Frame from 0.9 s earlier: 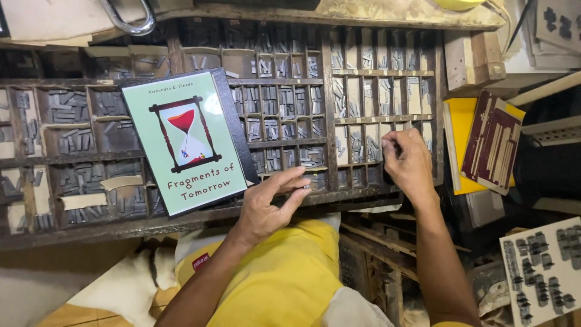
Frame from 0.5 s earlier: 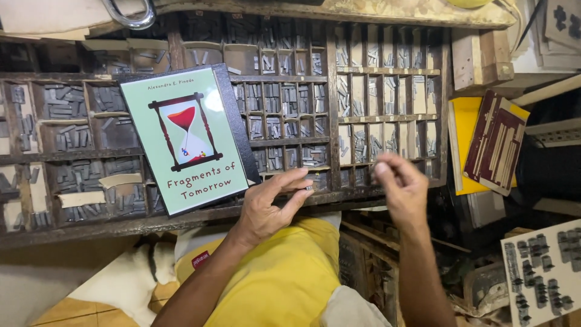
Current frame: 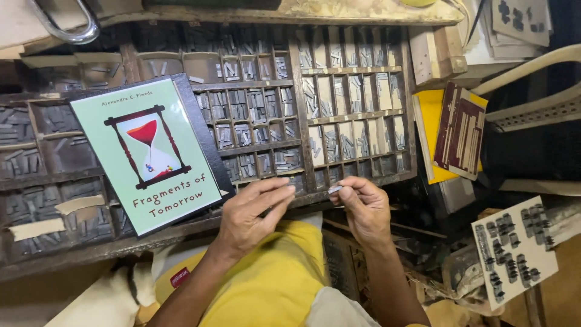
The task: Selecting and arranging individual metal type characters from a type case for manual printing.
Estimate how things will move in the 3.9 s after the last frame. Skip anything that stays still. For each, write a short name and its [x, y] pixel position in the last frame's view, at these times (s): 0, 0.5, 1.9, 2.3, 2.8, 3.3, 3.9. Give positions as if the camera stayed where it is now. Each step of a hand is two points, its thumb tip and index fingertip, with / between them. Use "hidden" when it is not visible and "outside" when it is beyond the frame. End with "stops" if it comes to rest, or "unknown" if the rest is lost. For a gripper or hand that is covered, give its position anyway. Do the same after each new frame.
single metal type piece: [335, 189] hidden [306, 187] hidden hidden hidden hidden
left hand: [290, 198]/[296, 192] [298, 207]/[305, 192] [293, 197]/[303, 182] [292, 196]/[293, 174] [291, 197]/[293, 177] [292, 200]/[292, 178] [248, 164]/[230, 123]
right hand: [344, 189]/[342, 181] [315, 196]/[305, 194] [309, 186]/[306, 189] [312, 189]/[297, 192] [306, 195]/[302, 190] [302, 197]/[300, 190] [276, 134]/[274, 134]

